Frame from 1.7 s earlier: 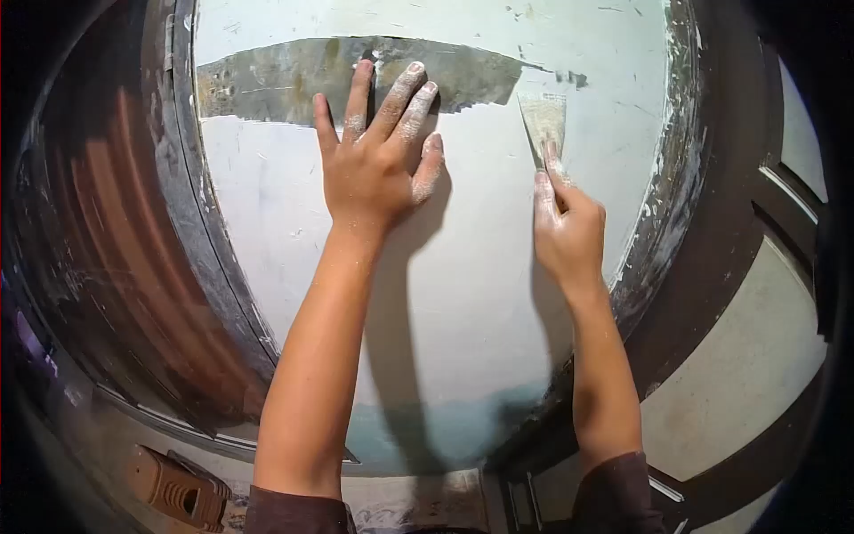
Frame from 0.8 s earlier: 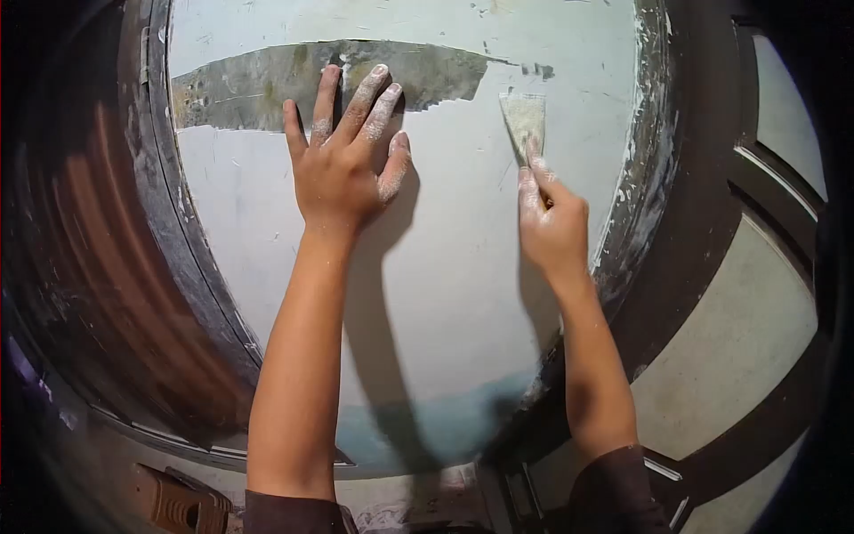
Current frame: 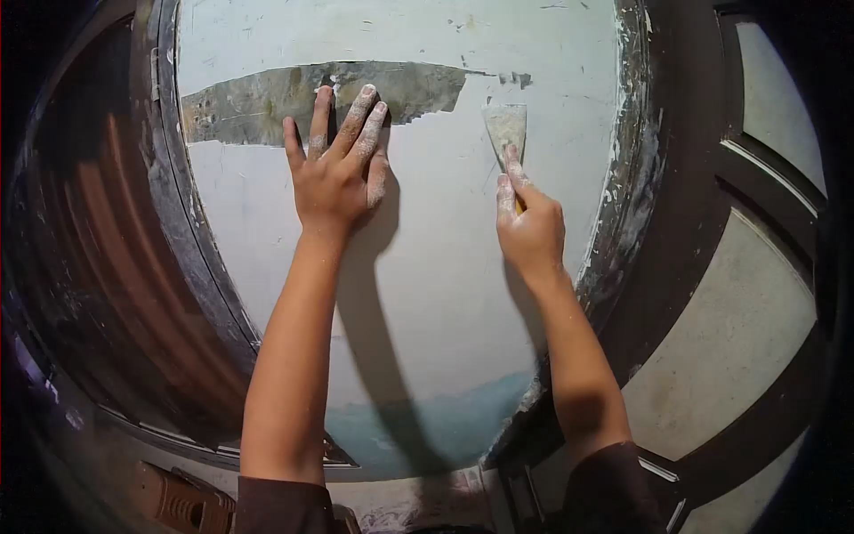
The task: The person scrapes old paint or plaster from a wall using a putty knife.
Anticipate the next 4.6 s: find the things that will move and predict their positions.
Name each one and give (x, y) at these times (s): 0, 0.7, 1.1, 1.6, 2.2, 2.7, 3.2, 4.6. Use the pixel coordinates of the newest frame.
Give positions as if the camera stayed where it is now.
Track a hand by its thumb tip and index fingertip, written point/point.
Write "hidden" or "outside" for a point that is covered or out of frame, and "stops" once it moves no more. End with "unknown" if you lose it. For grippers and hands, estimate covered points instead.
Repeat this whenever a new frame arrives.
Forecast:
putty knife with yellow handle: (508, 150) (527, 150) (529, 148) (528, 134) (529, 146) (525, 144) (523, 151) (521, 168)
left hand: (374, 151)/(381, 105) (431, 128)/(461, 80) (426, 136)/(453, 87) (425, 139)/(449, 90) (425, 137)/(443, 90) stops
right hand: (502, 183)/(498, 179) (523, 185)/(523, 187) (529, 181)/(527, 181) (528, 170)/(525, 174) (530, 181)/(526, 186) (524, 180)/(520, 181) (523, 189)/(522, 191) (519, 206)/(515, 194)

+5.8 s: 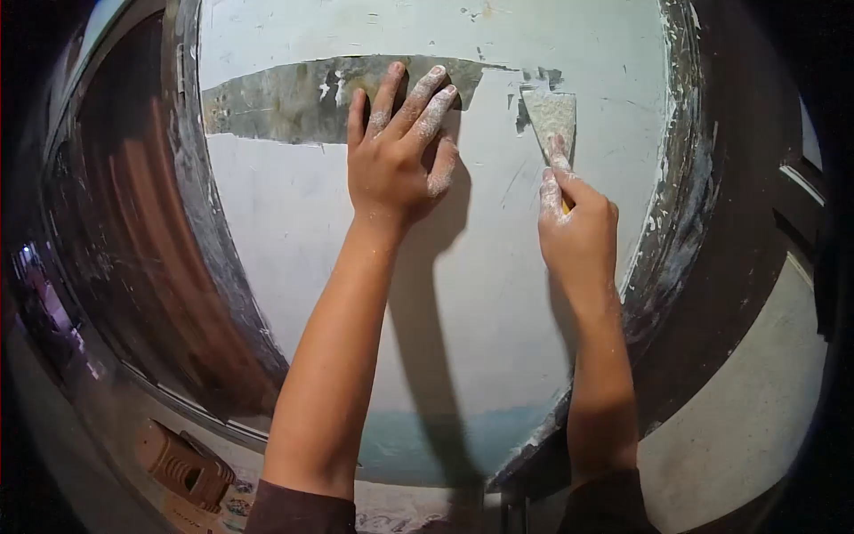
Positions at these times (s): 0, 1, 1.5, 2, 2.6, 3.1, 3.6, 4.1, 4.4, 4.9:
putty knife with yellow handle: (555, 142) (552, 155) (550, 129) (547, 114) (556, 157) (550, 148) (549, 155) (538, 114) (553, 169) (547, 172)
right hand: (552, 187)/(549, 179) (546, 192)/(541, 191) (546, 172)/(543, 170) (546, 155)/(541, 153) (555, 198)/(553, 188) (551, 194)/(550, 187) (546, 195)/(544, 186) (538, 158)/(535, 152) (550, 210)/(549, 203) (543, 213)/(541, 207)

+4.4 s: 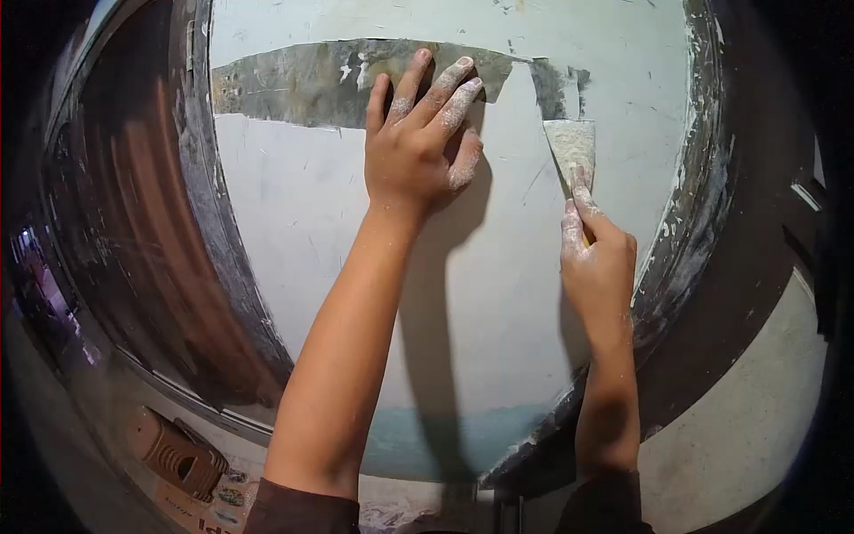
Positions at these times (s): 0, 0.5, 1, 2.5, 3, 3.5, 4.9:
putty knife with yellow handle: (575, 170) (569, 172) (567, 167) (563, 135) (561, 114) (571, 163) (600, 153)
right hand: (571, 211)/(569, 203) (564, 213)/(561, 207) (561, 209)/(559, 209) (561, 177)/(555, 168) (562, 162)/(559, 152) (567, 206)/(564, 191) (593, 181)/(585, 175)

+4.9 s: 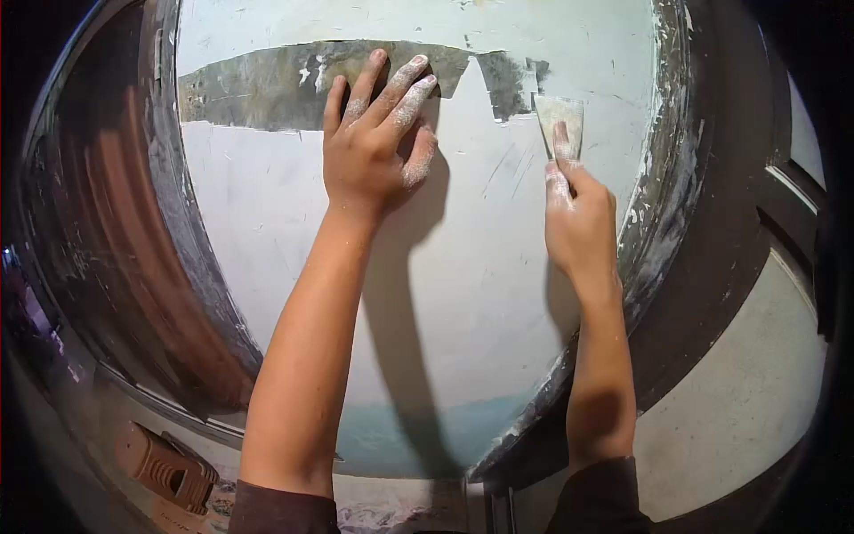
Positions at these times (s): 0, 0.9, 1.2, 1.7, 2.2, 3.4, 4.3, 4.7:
putty knife with yellow handle: (562, 143) (559, 115) (556, 156) (549, 123) (542, 102) (549, 127) (556, 129) (557, 124)
right hand: (555, 171)/(547, 165) (556, 163)/(549, 138) (547, 189)/(546, 174) (545, 167)/(535, 138) (536, 145)/(530, 134) (541, 165)/(540, 153) (551, 170)/(544, 148) (562, 174)/(554, 154)

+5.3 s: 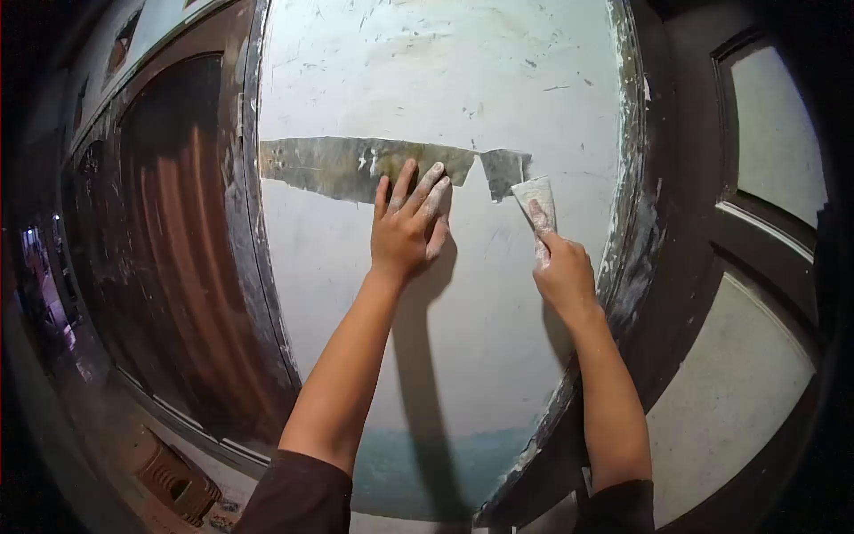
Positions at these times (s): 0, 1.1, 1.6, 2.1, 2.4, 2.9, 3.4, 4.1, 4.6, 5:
putty knife with yellow handle: (538, 214) (541, 229) (536, 217) (539, 223) (532, 220) (530, 228) (526, 228) (521, 225) (545, 221) (544, 213)
left hand: (436, 219)/(445, 181) (456, 239)/(443, 185) unknown
right hand: (543, 250)/(536, 234) (547, 261)/(543, 245) (546, 252)/(540, 240) (550, 263)/(542, 250) (543, 254)/(536, 244) (541, 268)/(535, 255) (534, 266)/(528, 255) (527, 264)/(521, 250) (543, 257)/(540, 240) (542, 248)/(540, 231)

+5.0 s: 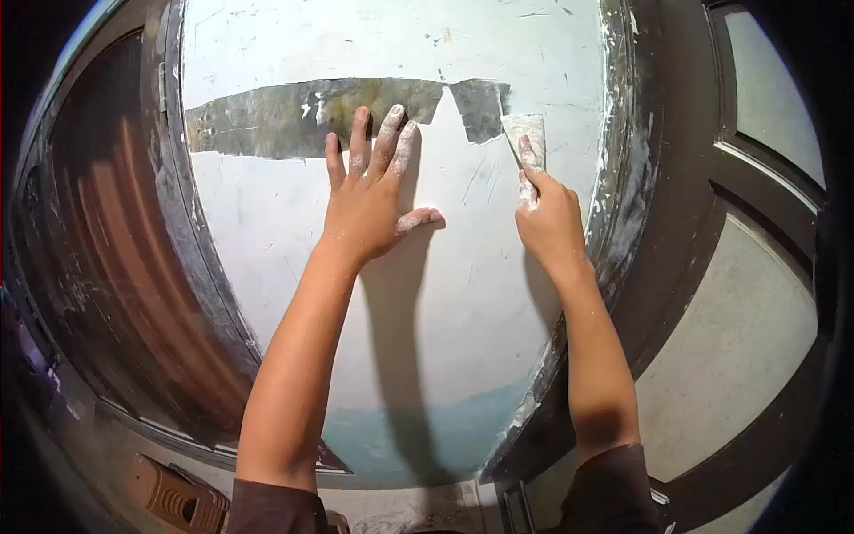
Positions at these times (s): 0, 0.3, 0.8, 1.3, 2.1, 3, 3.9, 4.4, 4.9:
putty knife with yellow handle: (527, 150) (526, 134) (528, 140) (527, 132) (518, 122) (532, 143) (536, 140) (534, 134) (531, 127)
right hand: (530, 190)/(524, 170) (526, 180)/(521, 160) (527, 183)/(524, 163) (530, 183)/(523, 160) (514, 167)/(513, 146) (523, 185)/(519, 168) (539, 184)/(535, 167) (534, 175)/(531, 160) (531, 165)/(527, 147)

